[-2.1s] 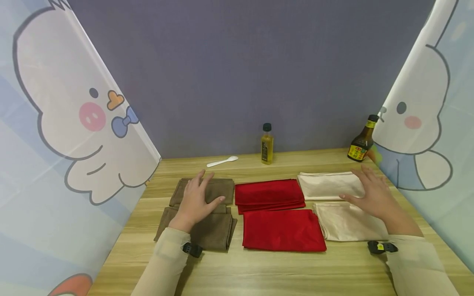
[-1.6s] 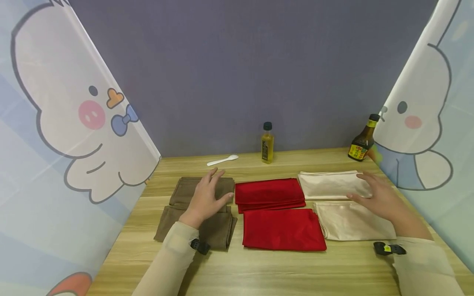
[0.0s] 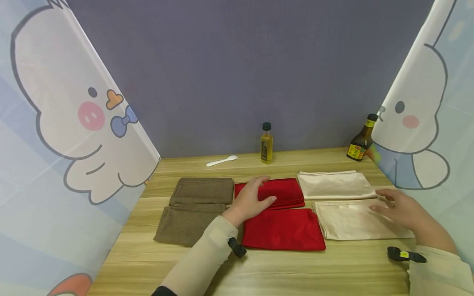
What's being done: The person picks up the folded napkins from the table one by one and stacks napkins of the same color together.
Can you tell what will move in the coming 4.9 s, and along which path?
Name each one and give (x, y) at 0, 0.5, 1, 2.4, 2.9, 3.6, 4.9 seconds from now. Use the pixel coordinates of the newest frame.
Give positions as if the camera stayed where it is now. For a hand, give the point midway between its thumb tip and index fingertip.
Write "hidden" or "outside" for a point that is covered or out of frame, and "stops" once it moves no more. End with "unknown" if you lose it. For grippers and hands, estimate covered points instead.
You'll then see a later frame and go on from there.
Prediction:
cream folded napkin: (358, 220) (358, 220) (358, 220) (357, 220) (357, 218) (359, 213) (359, 210)
left hand: (273, 189) (286, 194) (299, 198) (314, 205) (317, 206) (322, 208) (328, 210)
right hand: (380, 202) (382, 206) (383, 207) (384, 211) (385, 206) (389, 198) (388, 193)

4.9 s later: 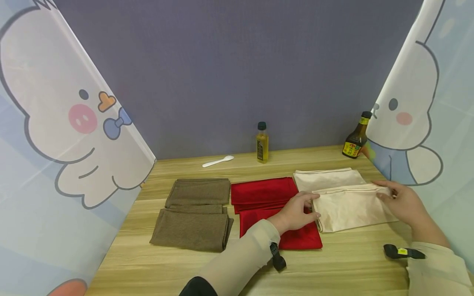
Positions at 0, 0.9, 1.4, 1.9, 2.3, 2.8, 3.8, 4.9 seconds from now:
cream folded napkin: (354, 208) (353, 202) (347, 199) (345, 196) (343, 195) (338, 189) (335, 183) (330, 182)
left hand: (324, 209) (326, 202) (317, 197) (315, 196) (315, 197) (310, 192) (306, 188) (304, 185)
right hand: (383, 190) (387, 189) (383, 184) (387, 188) (379, 186) (375, 183) (365, 174) (361, 176)

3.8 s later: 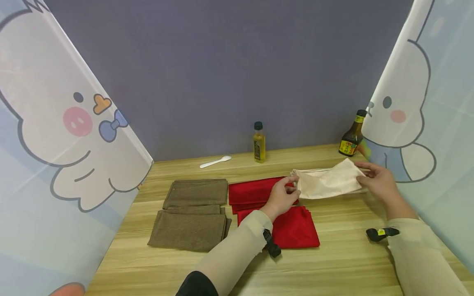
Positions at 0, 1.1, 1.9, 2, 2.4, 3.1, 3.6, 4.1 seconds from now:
left hand: (303, 187) (301, 184) (305, 188) (306, 189) (306, 190) (305, 189) (300, 189) (290, 191)
right hand: (361, 172) (357, 174) (360, 179) (360, 180) (361, 181) (362, 180) (361, 174) (346, 174)

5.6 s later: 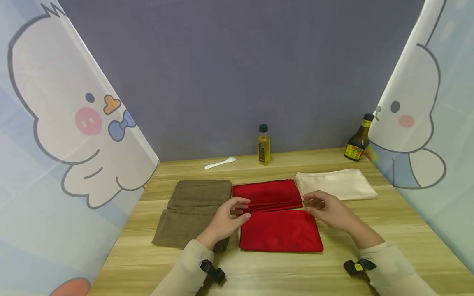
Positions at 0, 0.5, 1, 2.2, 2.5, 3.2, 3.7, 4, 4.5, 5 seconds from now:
left hand: (250, 212) (246, 214) (246, 217) (249, 229) (250, 230) (249, 234) (249, 228) (248, 223) (246, 215) (246, 213)
right hand: (308, 208) (307, 212) (308, 217) (307, 224) (307, 226) (312, 231) (313, 226) (311, 222) (308, 215) (309, 211)

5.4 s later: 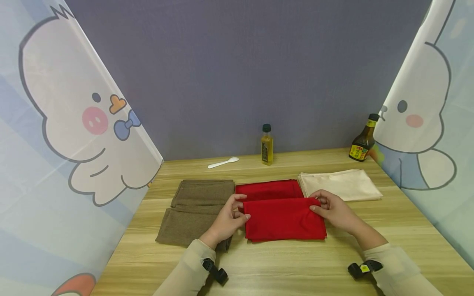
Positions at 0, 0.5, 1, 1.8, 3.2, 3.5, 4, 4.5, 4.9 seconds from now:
red folded napkin: (284, 220) (284, 219) (284, 216) (279, 209) (271, 193) stops
left hand: (247, 210) (249, 212) (249, 211) (244, 204) (239, 192) (238, 190) stops
right hand: (313, 208) (313, 207) (313, 204) (309, 197) (302, 179) (301, 177) stops

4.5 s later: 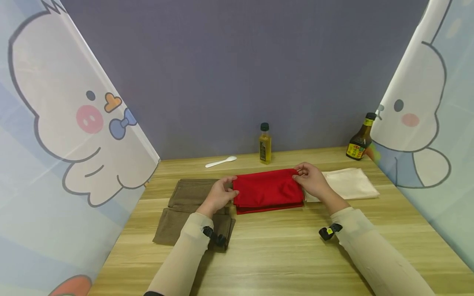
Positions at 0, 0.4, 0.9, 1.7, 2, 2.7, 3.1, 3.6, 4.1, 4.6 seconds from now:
right hand: (296, 175) (297, 176) (296, 177) (296, 178) (296, 178) (297, 181) (298, 181) (296, 182) (293, 188) (293, 187)

